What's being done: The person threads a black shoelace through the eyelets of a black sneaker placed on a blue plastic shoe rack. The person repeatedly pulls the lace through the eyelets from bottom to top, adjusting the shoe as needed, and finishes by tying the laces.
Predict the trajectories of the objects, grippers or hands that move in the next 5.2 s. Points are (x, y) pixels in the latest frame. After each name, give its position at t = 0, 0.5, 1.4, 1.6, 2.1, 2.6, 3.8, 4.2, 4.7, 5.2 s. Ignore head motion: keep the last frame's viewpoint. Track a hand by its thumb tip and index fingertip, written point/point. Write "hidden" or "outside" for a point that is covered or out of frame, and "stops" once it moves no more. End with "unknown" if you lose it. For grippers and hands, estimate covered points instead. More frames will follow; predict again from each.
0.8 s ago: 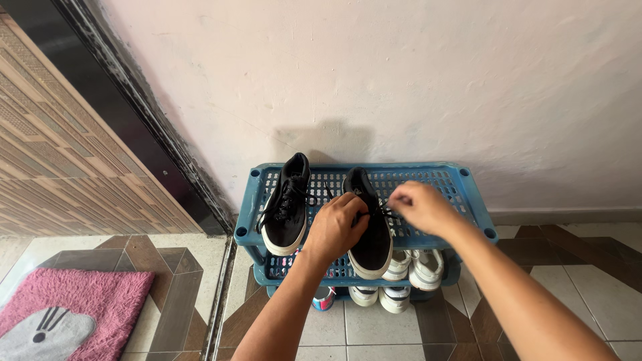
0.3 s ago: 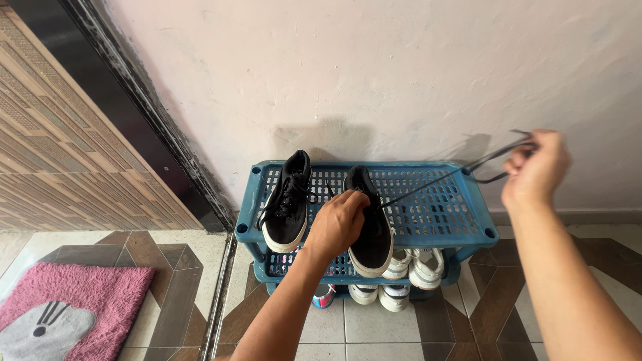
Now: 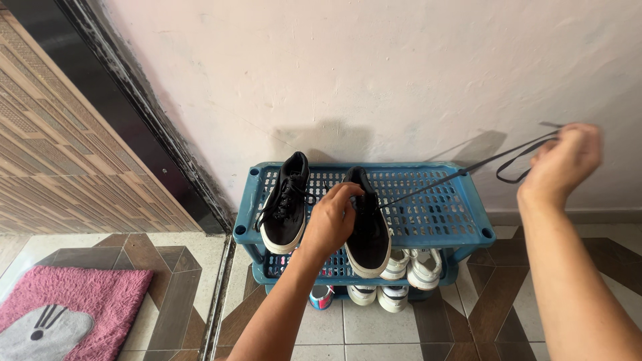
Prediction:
black shoelace: (476, 165) (410, 191) (413, 184) (413, 184) (412, 186) (410, 186) (410, 185) (409, 182) (389, 198) (388, 203)
left hand: (348, 203)/(358, 193) (349, 194)/(347, 189) (362, 212)/(362, 206) (361, 211)/(362, 205) (366, 213)/(365, 194) (368, 213)/(366, 202) (360, 213)/(363, 198) (365, 205)/(364, 196) (366, 203)/(365, 199) (370, 204)/(369, 203)
right hand: (566, 138)/(565, 134) (442, 157)/(434, 147) (376, 213)/(375, 207) (375, 215)/(372, 206) (373, 211)/(374, 203) (375, 208)/(377, 204) (369, 207)/(371, 202) (373, 203)/(373, 197) (384, 199)/(383, 199) (386, 203)/(381, 206)

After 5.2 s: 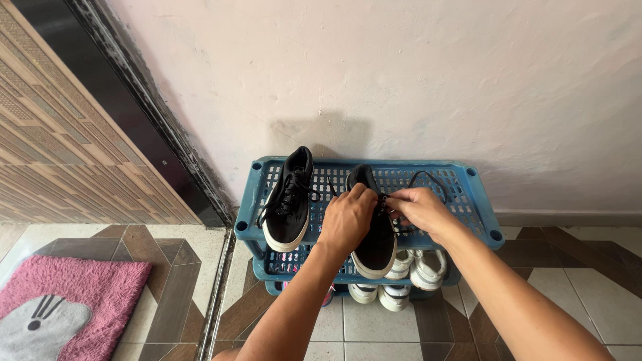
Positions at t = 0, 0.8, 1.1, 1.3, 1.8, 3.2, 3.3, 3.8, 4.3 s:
black shoelace: (391, 201) (392, 202) (391, 200) (392, 202) (459, 190) (417, 188) (416, 187) (379, 186) (370, 184)
left hand: (374, 201)/(372, 200) (373, 203)/(369, 206) (373, 203)/(369, 205) (375, 202)/(371, 202) (365, 197)/(371, 194) (349, 183)/(342, 176) (359, 186)/(351, 171) (369, 185)/(373, 180) (339, 165)/(338, 166)
right hand: (389, 201)/(384, 204) (386, 199)/(385, 201) (383, 201)/(381, 202) (386, 202)/(384, 202) (548, 132)/(564, 123) (456, 149)/(460, 152) (430, 164)/(421, 162) (375, 198)/(381, 181) (380, 206)/(385, 202)

